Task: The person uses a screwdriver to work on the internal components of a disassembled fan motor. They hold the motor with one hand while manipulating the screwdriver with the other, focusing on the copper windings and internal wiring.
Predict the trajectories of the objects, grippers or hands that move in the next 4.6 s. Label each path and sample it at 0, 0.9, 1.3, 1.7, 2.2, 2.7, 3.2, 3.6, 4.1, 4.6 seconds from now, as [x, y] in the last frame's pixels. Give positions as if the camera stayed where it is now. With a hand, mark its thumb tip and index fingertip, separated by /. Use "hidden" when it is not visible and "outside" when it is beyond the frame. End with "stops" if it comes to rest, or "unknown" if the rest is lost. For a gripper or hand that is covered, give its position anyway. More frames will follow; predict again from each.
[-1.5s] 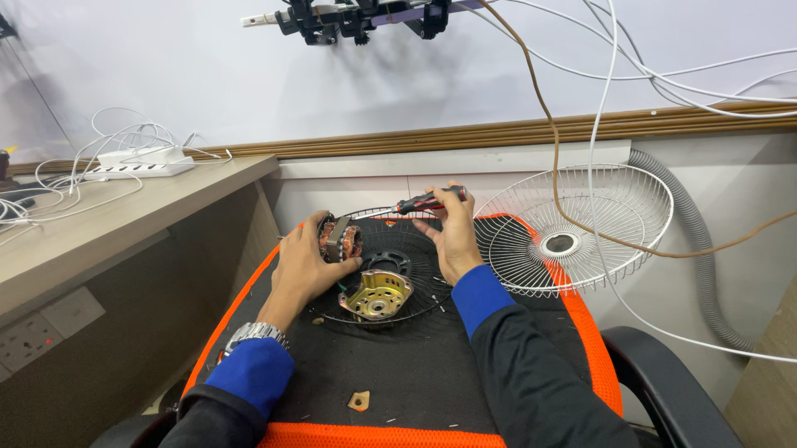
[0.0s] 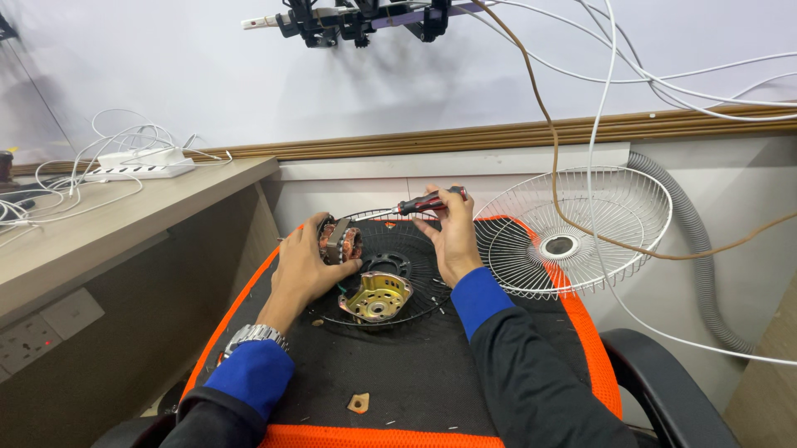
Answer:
right hand: [446, 191]/[443, 188] [442, 191]/[445, 195] [431, 193]/[435, 202] [434, 194]/[443, 188] [433, 194]/[444, 185] [432, 197]/[446, 191] [439, 190]/[446, 195] [434, 192]/[444, 191] [431, 189]/[435, 204] [434, 203]/[441, 184]

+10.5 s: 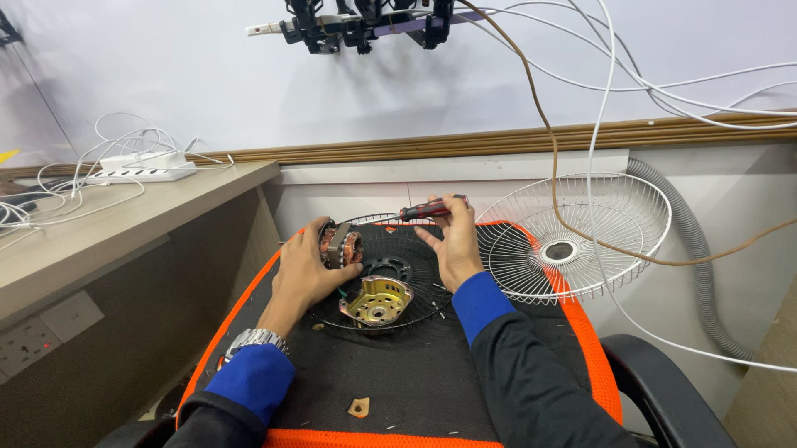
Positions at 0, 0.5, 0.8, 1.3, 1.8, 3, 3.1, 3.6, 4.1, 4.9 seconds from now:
right hand: [449, 195]/[443, 200] [446, 192]/[443, 193] [435, 192]/[440, 202] [429, 200]/[433, 199] [431, 192]/[435, 194] [448, 192]/[439, 201] [445, 192]/[437, 195] [437, 195]/[438, 191] stops

